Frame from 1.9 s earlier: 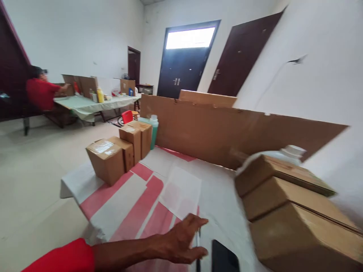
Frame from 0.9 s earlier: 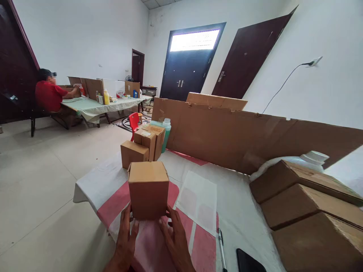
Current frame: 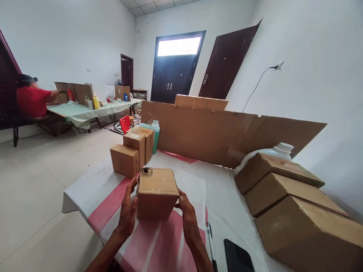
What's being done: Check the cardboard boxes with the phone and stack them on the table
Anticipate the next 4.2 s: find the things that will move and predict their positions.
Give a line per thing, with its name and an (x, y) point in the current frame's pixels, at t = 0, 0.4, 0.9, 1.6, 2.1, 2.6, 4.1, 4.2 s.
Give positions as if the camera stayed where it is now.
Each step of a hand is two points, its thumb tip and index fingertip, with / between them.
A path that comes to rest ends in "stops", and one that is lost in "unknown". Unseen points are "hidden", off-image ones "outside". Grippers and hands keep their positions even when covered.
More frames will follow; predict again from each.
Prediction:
cube-shaped cardboard box with a torn corner: (157, 193) (160, 201) (171, 235) (169, 242) (172, 242) (173, 244) (170, 244) (170, 243)
ballpoint pen: (212, 246) (212, 246) (212, 246) (266, 259) (242, 248) (245, 255) (207, 251) (207, 251)
black smartphone: (239, 258) (239, 258) (239, 258) (239, 258) (239, 258) (239, 258) (232, 267) outside
left hand: (135, 196)/(135, 177) (146, 182)/(154, 176) (175, 207)/(174, 193) (183, 237)/(181, 204) (186, 240)/(185, 205) (186, 241)/(184, 206) (182, 236)/(182, 209) (182, 237)/(182, 209)
right hand: (185, 194)/(175, 185) (185, 220)/(184, 224) (209, 250)/(194, 231) (222, 230)/(218, 227) (194, 218)/(192, 215) (194, 232)/(191, 234) (229, 264)/(231, 270) (231, 264)/(230, 266)

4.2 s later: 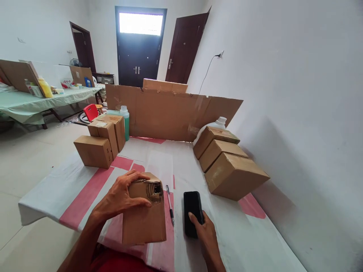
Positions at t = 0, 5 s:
flat cardboard box with a dark ring and print: (94, 151) (108, 155)
left hand: (151, 202)/(151, 181) (98, 160)/(99, 159)
right hand: (190, 209)/(190, 211) (126, 175)/(129, 168)

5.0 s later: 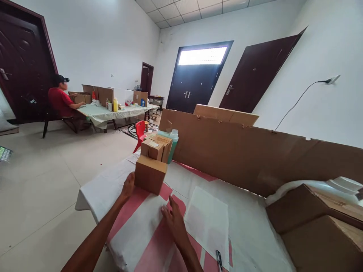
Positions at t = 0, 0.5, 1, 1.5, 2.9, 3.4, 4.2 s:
flat cardboard box with a dark ring and print: (150, 175) (173, 197) (164, 194) (157, 199) (181, 266) outside outside
ballpoint pen: (219, 261) (219, 261) (219, 261) (219, 261) outside outside (233, 260)
left hand: (140, 177)/(141, 175) (150, 209)/(150, 198) (157, 220)/(147, 202) (129, 201)/(135, 195) (173, 251)/(160, 204) (191, 270)/(178, 217) (182, 267)/(169, 216)
right hand: (166, 208)/(168, 199) (187, 207)/(193, 201) (176, 199)/(174, 189) (178, 230)/(179, 209) outside (210, 257)/(206, 250) (225, 271)/outside

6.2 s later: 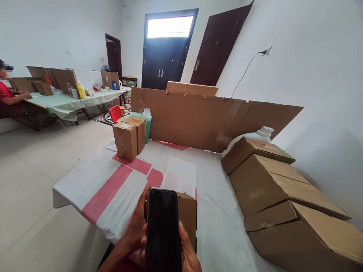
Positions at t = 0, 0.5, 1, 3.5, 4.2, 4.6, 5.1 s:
flat cardboard box with a dark ring and print: hidden (154, 216) outside stops
narrow cardboard box with a white label: (125, 141) (125, 141) (125, 141) (131, 143) (136, 181) (150, 180) (168, 168)
black smartphone: (163, 230) (211, 232) (211, 237) hidden (212, 233) stops
right hand: (176, 220)/(154, 217) (219, 223)/(215, 232) (223, 234)/(221, 234) (135, 157)/(139, 151) (149, 211)/(152, 193) (162, 191)/(170, 172) (184, 159)/(182, 155)

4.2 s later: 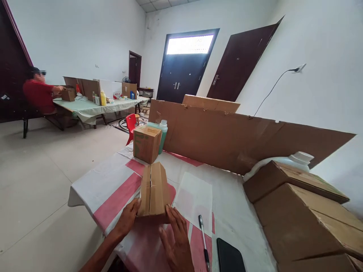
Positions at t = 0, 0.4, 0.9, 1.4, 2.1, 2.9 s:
narrow cardboard box with a white label: (153, 193) (170, 194) (186, 184) (177, 261) (172, 265) (170, 267)
ballpoint pen: (204, 242) (204, 242) (204, 242) (204, 242) (211, 245) (239, 246)
right hand: (162, 227)/(166, 208) (179, 209)/(188, 189) (204, 177)/(200, 172) unknown

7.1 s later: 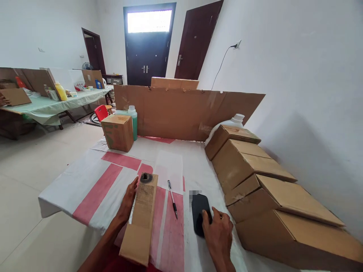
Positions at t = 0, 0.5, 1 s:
narrow cardboard box with a white label: hidden (148, 213) outside
black smartphone: (201, 214) (216, 223) (216, 223)
right hand: (204, 210)/(204, 205) (151, 232)/(169, 213) outside

